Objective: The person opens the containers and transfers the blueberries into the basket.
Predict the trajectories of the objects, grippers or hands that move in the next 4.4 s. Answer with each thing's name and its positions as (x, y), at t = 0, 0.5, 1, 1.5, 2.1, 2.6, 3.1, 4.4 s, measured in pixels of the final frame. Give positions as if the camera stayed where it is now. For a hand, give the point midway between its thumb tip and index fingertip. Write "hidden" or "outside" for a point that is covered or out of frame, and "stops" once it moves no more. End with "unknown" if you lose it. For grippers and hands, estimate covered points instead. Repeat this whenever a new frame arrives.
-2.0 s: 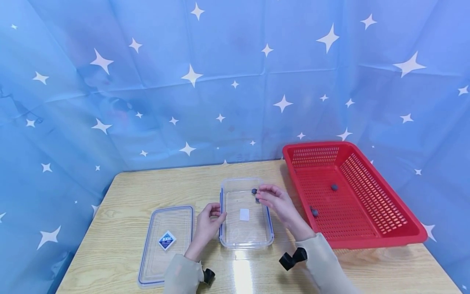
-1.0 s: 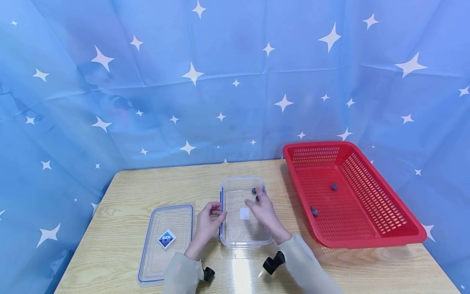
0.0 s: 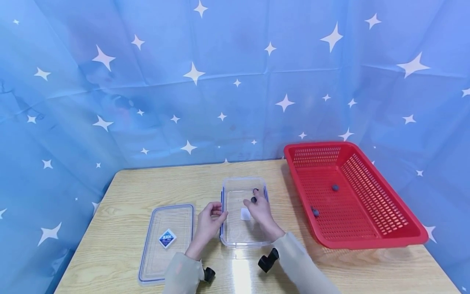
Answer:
dark blueberry: (253, 199) (249, 203) (240, 205) (231, 208) (229, 212) hidden hidden (293, 181)
right hand: (256, 196) (253, 201) (246, 204) (238, 209) (233, 215) (234, 223) (235, 219) (301, 172)

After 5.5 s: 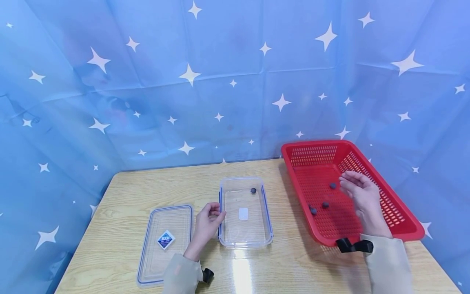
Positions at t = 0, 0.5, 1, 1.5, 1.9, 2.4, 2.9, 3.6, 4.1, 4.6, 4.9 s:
dark blueberry: (253, 190) (253, 190) (253, 190) (253, 190) (253, 190) hidden hidden (241, 190) (233, 192) (227, 192) (226, 192)
right hand: (351, 175) (338, 173) (303, 172) (274, 181) (259, 185) (253, 188) (256, 188) (248, 190) (240, 190) (234, 192) (232, 195)

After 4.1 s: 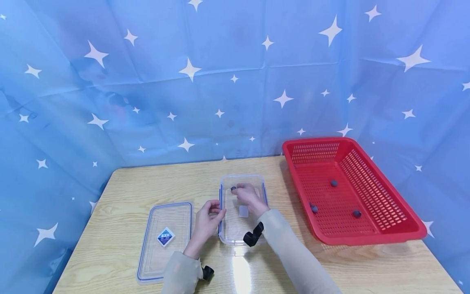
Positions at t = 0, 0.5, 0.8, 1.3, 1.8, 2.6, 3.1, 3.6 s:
dark blueberry: (234, 189) (227, 189) (227, 190) (226, 189) (234, 180) (269, 167) (304, 166) (327, 167)
right hand: (241, 188) (234, 190) (232, 192) (231, 191) (238, 181) (274, 167) (309, 164) (330, 167)

